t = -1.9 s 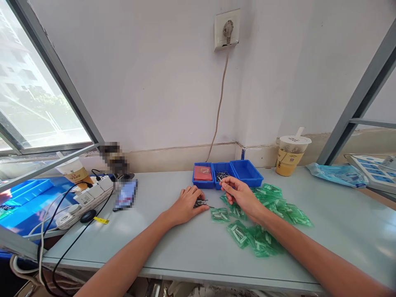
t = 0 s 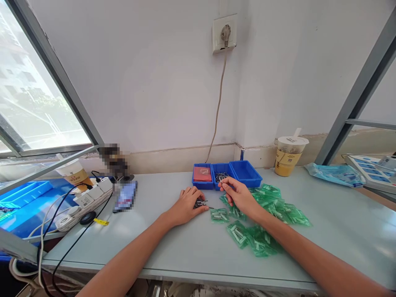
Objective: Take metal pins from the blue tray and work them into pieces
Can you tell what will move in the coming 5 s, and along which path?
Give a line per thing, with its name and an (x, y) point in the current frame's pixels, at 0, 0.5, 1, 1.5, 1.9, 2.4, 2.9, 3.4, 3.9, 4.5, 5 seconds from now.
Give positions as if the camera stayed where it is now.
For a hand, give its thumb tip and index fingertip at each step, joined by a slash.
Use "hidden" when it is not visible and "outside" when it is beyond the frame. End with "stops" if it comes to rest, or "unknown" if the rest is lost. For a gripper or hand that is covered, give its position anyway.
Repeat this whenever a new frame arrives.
small silver metal pin: (220, 182) (218, 185) (222, 180) (224, 182) (219, 184) (222, 180) (226, 178) (211, 206) (210, 206) (210, 204) (212, 202)
right hand: (221, 183)/(221, 187) (219, 187)/(222, 188) (222, 179)/(228, 190) (223, 179)/(227, 188) (220, 186)/(223, 187) (222, 180)/(226, 190) (226, 177)/(226, 179) (213, 205)/(214, 206) (213, 205)/(216, 208) (213, 202)/(214, 206) (217, 199)/(216, 206)

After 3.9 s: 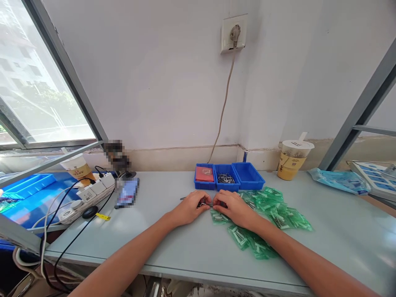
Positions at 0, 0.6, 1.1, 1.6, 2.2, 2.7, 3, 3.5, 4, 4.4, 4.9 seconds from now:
small silver metal pin: (212, 206) (212, 204) (214, 202) (214, 200) (213, 201) (213, 200) (214, 200) (213, 200) (213, 203) (213, 202) (212, 198)
left hand: (209, 206)/(210, 204) (210, 206)/(210, 203) (210, 205)/(211, 204) (210, 204)/(209, 204) (210, 203)/(209, 204) (210, 202)/(209, 203) (210, 202)/(209, 203) (210, 200)/(208, 203) (210, 202)/(209, 203) (210, 201)/(210, 203) (209, 197)/(207, 201)
right hand: (214, 205)/(217, 208) (215, 202)/(215, 207) (219, 200)/(218, 206) (218, 198)/(219, 203) (218, 200)/(216, 202) (217, 199)/(218, 204) (217, 198)/(220, 206) (217, 198)/(217, 205) (216, 202)/(218, 204) (217, 200)/(217, 205) (217, 197)/(218, 204)

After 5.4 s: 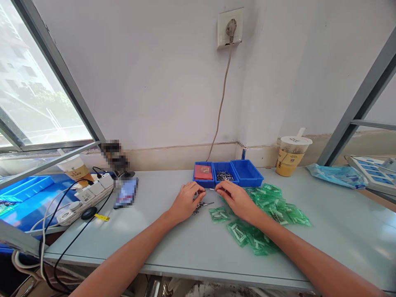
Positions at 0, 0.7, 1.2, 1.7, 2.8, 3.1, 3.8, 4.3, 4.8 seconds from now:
small silver metal pin: (212, 190) (218, 186) (217, 186) (217, 186) (217, 186) (218, 183) stops
left hand: (205, 193)/(204, 195) (205, 194)/(204, 195) (206, 194)/(201, 195) (208, 196)/(201, 195) (206, 199)/(201, 195) (207, 199)/(201, 195) (206, 197)/(197, 199) stops

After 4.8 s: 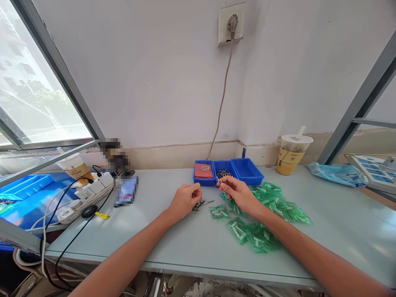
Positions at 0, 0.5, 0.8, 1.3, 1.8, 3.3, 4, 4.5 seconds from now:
left hand: (199, 194)/(196, 199) (204, 195)/(200, 197) (204, 195)/(201, 196) (203, 193)/(205, 193) stops

